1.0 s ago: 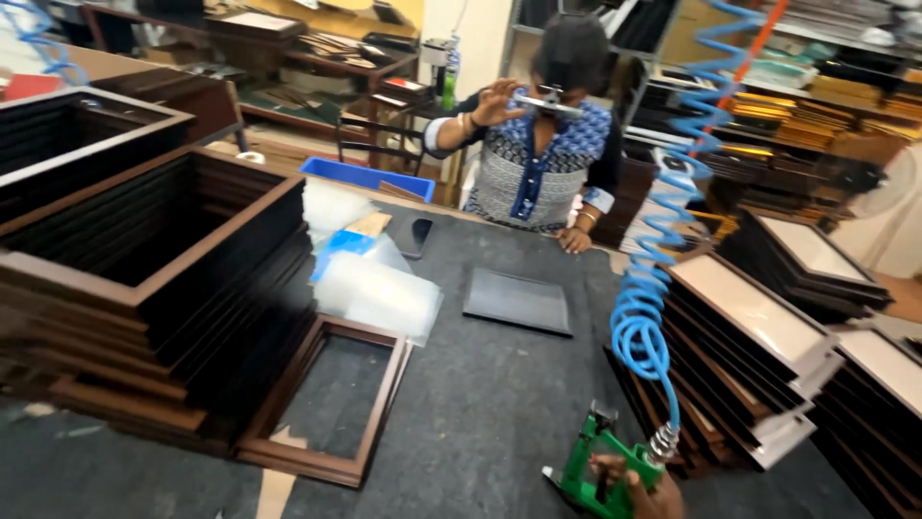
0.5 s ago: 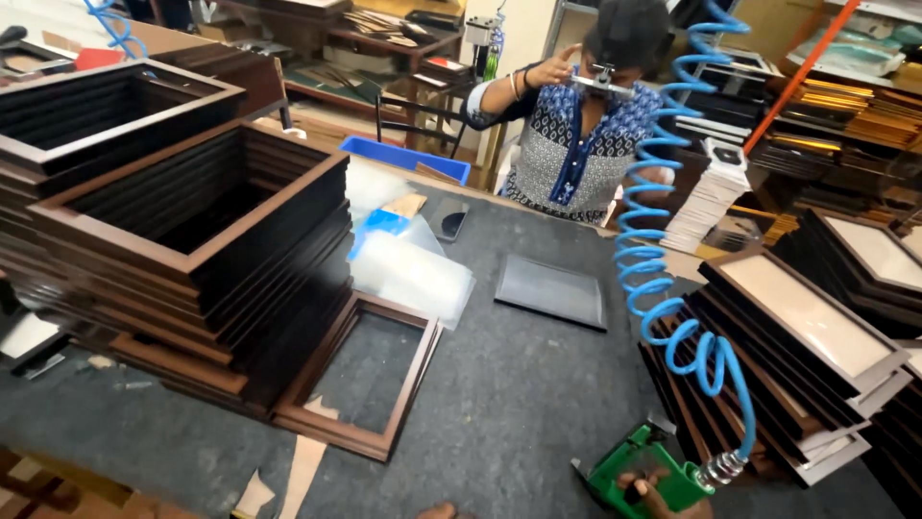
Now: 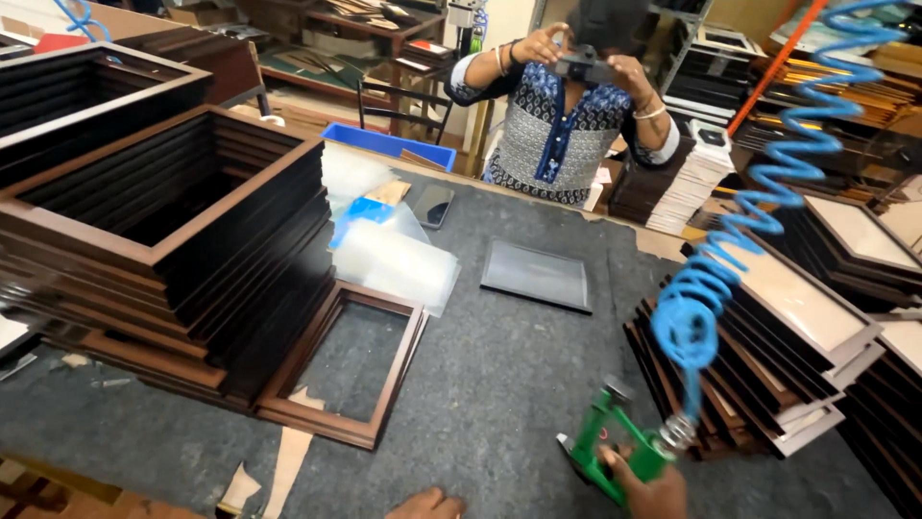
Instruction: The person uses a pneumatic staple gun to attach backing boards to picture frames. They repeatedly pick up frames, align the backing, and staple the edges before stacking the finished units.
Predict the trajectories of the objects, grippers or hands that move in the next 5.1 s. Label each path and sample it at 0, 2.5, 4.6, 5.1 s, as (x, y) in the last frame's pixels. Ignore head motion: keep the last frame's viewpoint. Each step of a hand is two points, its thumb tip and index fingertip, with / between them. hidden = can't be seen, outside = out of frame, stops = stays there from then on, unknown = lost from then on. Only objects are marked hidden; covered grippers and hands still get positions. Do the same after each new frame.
green pneumatic staple gun: (617, 447) (666, 454) hidden hidden
dark wooden picture frame: (346, 363) (444, 285) (366, 344) (366, 344)
left hand: (455, 515)/(456, 512) (409, 332)/(408, 326) (437, 273)/(423, 251) (570, 392)/(569, 368)
right hand: (611, 451)/(621, 456) (658, 472)/(664, 465) unknown

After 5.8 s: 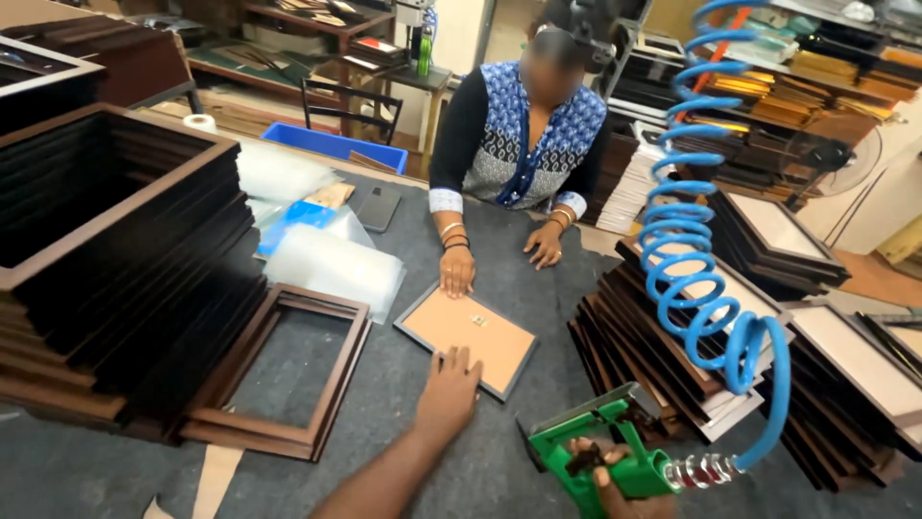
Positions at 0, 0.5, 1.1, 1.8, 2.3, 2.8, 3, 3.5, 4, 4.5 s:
green pneumatic staple gun: (598, 454) (557, 441) (450, 436) (437, 462) (442, 454) (443, 460) (439, 459) (446, 464) (439, 461) (471, 417)
dark picture frame with backing board: (465, 339) (429, 424) (431, 505) outside outside outside (444, 515) outside outside outside
left hand: (480, 396)/(479, 369) (475, 475)/(475, 470) (392, 462)/(381, 446) (399, 499)/(394, 463) (392, 495)/(391, 457) (388, 491)/(394, 457) (387, 494)/(396, 461) (387, 493)/(396, 461) (386, 490)/(395, 459) (418, 453)/(407, 428)
right hand: (600, 466)/(609, 459) (557, 461)/(561, 443) (458, 456)/(461, 440) (449, 486)/(452, 468) (447, 486)/(447, 469) (449, 489)/(451, 470) (446, 490)/(446, 473) (451, 491)/(449, 476) (444, 486)/(453, 468) (476, 439)/(480, 421)

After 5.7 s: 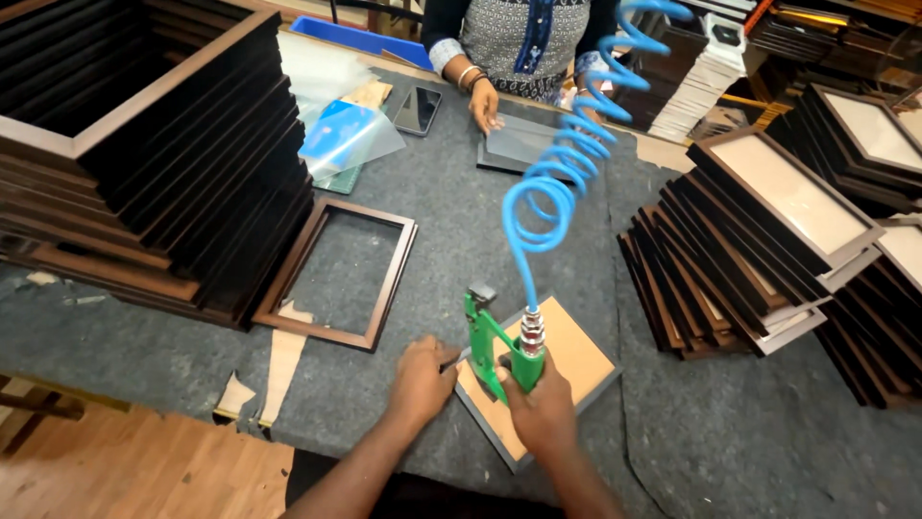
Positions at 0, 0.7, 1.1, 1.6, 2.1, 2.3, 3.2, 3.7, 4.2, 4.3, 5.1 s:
green pneumatic staple gun: (500, 346) (561, 307) (537, 306) (541, 304) (565, 299) (571, 300) (608, 290) (575, 303) (572, 296) (599, 298) (519, 308)
dark picture frame with backing board: (536, 378) (527, 386) (529, 380) (523, 387) (527, 386) (529, 388) (542, 384) (534, 383) (529, 376) (541, 370) (549, 395)
left hand: (459, 369)/(460, 354) (506, 346)/(505, 322) (505, 346)/(507, 320) (496, 350)/(505, 320) (506, 318)/(512, 302) (504, 327)/(508, 318) (516, 326)/(520, 310) (511, 332)/(521, 312) (503, 330)/(507, 314) (495, 338)/(493, 321) (474, 322)/(481, 312)
right hand: (503, 373)/(514, 355) (556, 325)/(570, 305) (544, 327)/(558, 306) (542, 321)/(556, 304) (565, 315)/(577, 298) (570, 316)/(583, 302) (596, 307)/(610, 294) (573, 318)/(587, 302) (568, 316)/(584, 299) (584, 321)/(597, 307) (520, 329)/(537, 314)

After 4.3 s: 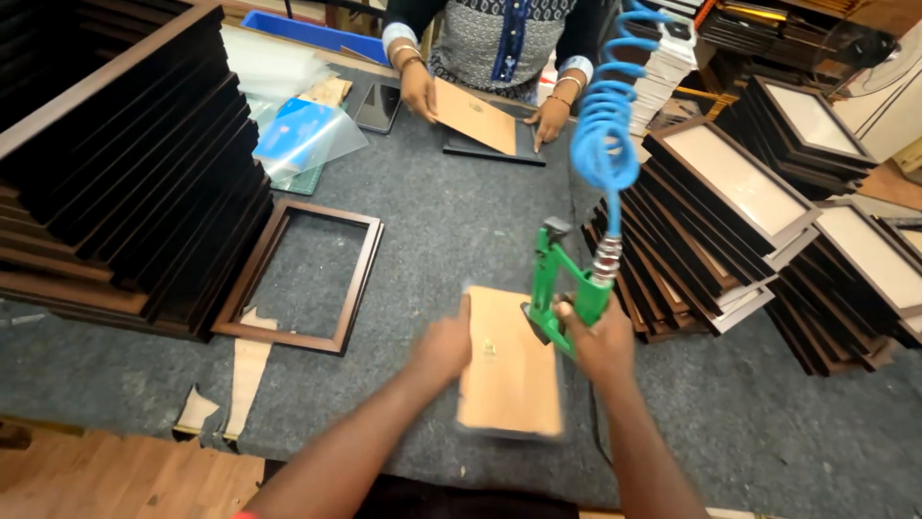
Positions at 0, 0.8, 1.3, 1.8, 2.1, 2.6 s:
green pneumatic staple gun: (568, 285) (490, 301) (532, 301) (443, 307) (429, 329) (418, 377)
dark picture frame with backing board: (510, 362) (521, 386) (514, 360) stops
left hand: (468, 332)/(466, 315) (447, 317)/(453, 307) (463, 296)/(448, 288) (395, 318)/(394, 300) (376, 348)/(361, 321) (366, 387)/(357, 347)
right hand: (554, 310)/(566, 295) (492, 322)/(508, 306) (524, 317)/(536, 303) (552, 319)/(535, 334) (534, 302)/(512, 334) (519, 391)/(519, 398)

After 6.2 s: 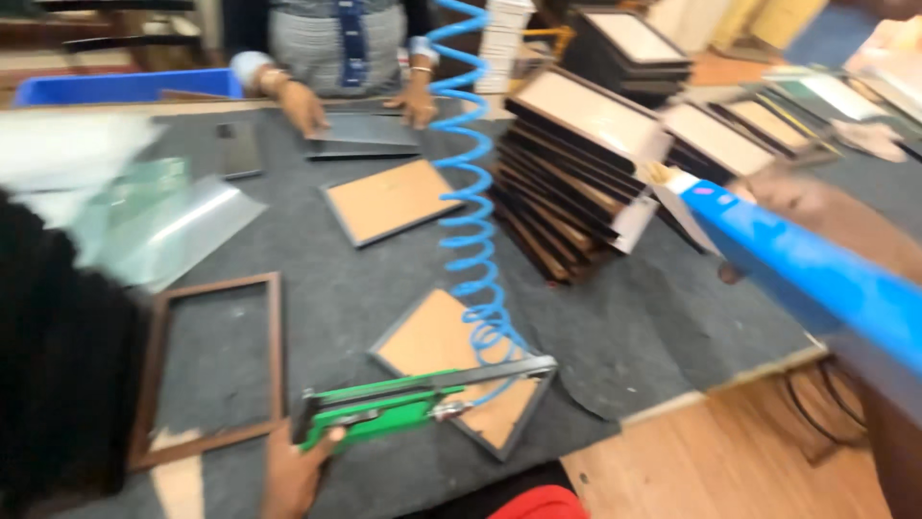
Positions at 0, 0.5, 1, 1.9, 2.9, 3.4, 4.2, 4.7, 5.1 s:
green pneumatic staple gun: (386, 408) hidden hidden (389, 420) (379, 422) (377, 415) (356, 410) (411, 409) (432, 348)
blue staple box: (807, 274) (821, 232) (734, 239) (686, 304) stops
strip of staples: hidden hidden (668, 312) (594, 312) (413, 399) hidden hidden hidden hidden
right hand: (727, 205)/(709, 217) (748, 277)/(743, 269) (788, 267)/(780, 265) (595, 297)/(589, 269) (404, 413)/(394, 402) (440, 357)/(420, 351) (545, 359)/(552, 393) (488, 380)/(495, 423) (595, 328)/(591, 339)

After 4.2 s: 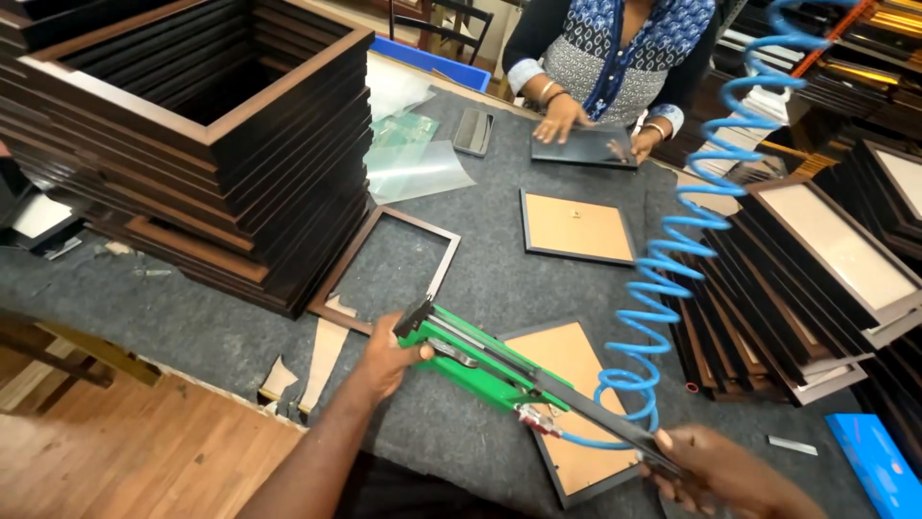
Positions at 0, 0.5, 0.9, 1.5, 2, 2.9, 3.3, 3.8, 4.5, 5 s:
green pneumatic staple gun: (473, 363) (519, 389) (567, 349) (624, 349) (545, 341) (584, 315) (612, 340) (537, 363) (593, 317) (596, 302)
dark picture frame with backing board: (573, 411) (573, 411) (573, 411) (564, 400) (572, 422) (565, 419) (532, 365) (554, 386) stops
left hand: (431, 351)/(430, 319) (476, 375)/(487, 340) (530, 358)/(533, 337) (496, 331)/(504, 318) (492, 353)/(493, 348) (531, 343)/(528, 335) (476, 355)/(488, 320) (470, 365)/(477, 358) (507, 350)/(505, 337) (522, 347)/(521, 328)
right hand: (659, 428)/(647, 465) (596, 409)/(581, 451) (750, 415)/(734, 426) (630, 361)/(634, 349) (548, 366)/(555, 351) (585, 334)/(599, 324) (611, 359)/(620, 346) (542, 382)/(551, 364) (594, 338)/(599, 323) (601, 325)/(612, 310)

